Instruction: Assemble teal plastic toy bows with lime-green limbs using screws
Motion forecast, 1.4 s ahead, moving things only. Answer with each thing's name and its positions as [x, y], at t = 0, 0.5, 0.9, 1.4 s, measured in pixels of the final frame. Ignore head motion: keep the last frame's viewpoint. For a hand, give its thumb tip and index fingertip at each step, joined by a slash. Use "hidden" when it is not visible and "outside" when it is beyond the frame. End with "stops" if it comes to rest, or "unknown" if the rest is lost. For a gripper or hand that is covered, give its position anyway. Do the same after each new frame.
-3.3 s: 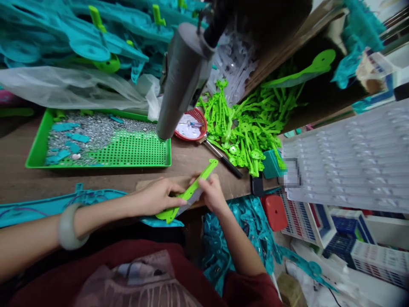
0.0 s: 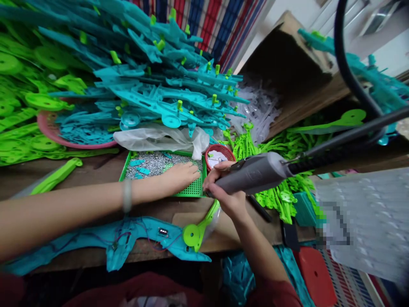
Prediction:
grey electric screwdriver: [251, 175] [189, 123] [154, 117] [141, 114]
left hand: [191, 176]/[191, 179] [180, 164]/[179, 151] [149, 153]/[150, 145] [133, 153]/[141, 140]
right hand: [207, 184]/[216, 167] [191, 174]/[189, 175] [151, 179]/[154, 168] [165, 187]/[171, 183]

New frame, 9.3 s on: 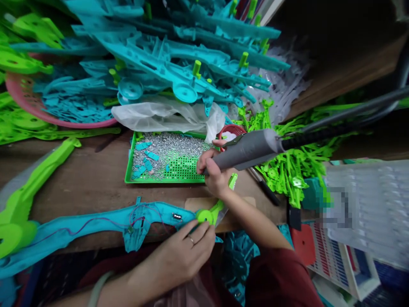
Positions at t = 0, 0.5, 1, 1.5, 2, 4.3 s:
lime-green bow limb with clear blade: [218, 207] [218, 208] [232, 201] [233, 198] [225, 199] [221, 200]
grey electric screwdriver: [248, 151] [282, 160] [321, 170] [296, 164] hidden [292, 140]
left hand: [204, 252]/[213, 237] [201, 242]/[213, 227] [196, 249]/[209, 229] [197, 248]/[209, 229] [199, 241]/[213, 226] [200, 233]/[212, 220]

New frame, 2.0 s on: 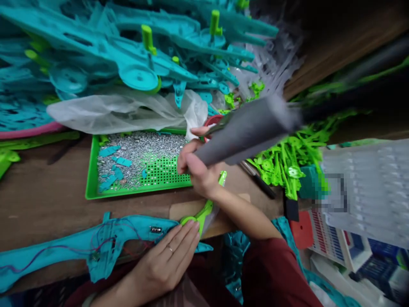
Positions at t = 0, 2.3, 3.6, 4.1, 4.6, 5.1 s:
teal bow body with wires: [105, 243] [105, 243] [105, 243] [105, 243] [100, 247] [113, 239]
left hand: [185, 255]/[200, 236] [187, 244]/[200, 228] [189, 237]/[198, 224] [192, 239]/[200, 221] [62, 266]/[82, 244] [53, 257]/[77, 239]

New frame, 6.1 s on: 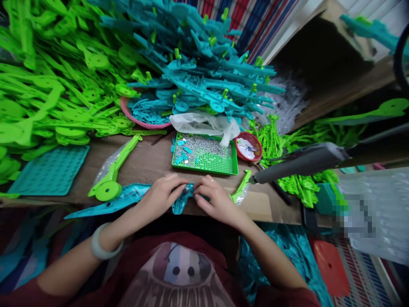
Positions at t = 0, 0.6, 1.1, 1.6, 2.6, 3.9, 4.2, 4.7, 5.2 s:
teal bow body with wires: [183, 194] [174, 194] [186, 191] [185, 190] [189, 194] stops
left hand: [186, 186]/[190, 185] [165, 190]/[172, 184] [185, 193]/[187, 183] [185, 191]/[188, 187] [187, 198]/[192, 194] [187, 208]/[195, 203] [188, 200]/[186, 200] [191, 201]/[188, 206] [190, 202]/[188, 203]
right hand: [193, 196]/[193, 202] [178, 200]/[176, 200] [194, 182]/[187, 185] [199, 195]/[187, 189] [194, 185]/[194, 189] [195, 191]/[194, 195] [199, 192]/[199, 191] [202, 198]/[198, 191] [195, 194]/[195, 196]

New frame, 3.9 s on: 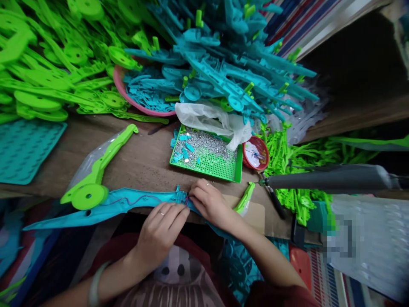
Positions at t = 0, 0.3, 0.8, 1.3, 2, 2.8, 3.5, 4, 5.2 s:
teal bow body with wires: [181, 200] [183, 202] [186, 201] [184, 201] [181, 200] [184, 201] [182, 200] [178, 199] [195, 202]
left hand: [180, 217]/[190, 211] [183, 208]/[180, 206] [185, 208]/[181, 213] [184, 210]/[182, 211] [180, 208]/[183, 208] [185, 209]/[186, 208] [183, 210]/[188, 209] [183, 223]/[189, 214] [186, 217]/[182, 217]
right hand: [191, 196]/[189, 200] [197, 200]/[197, 198] [198, 206]/[195, 198] [191, 199]/[191, 202] [191, 198]/[190, 201] [198, 207]/[195, 201] [188, 203]/[191, 204] [186, 207]/[186, 206] [200, 216]/[199, 214]

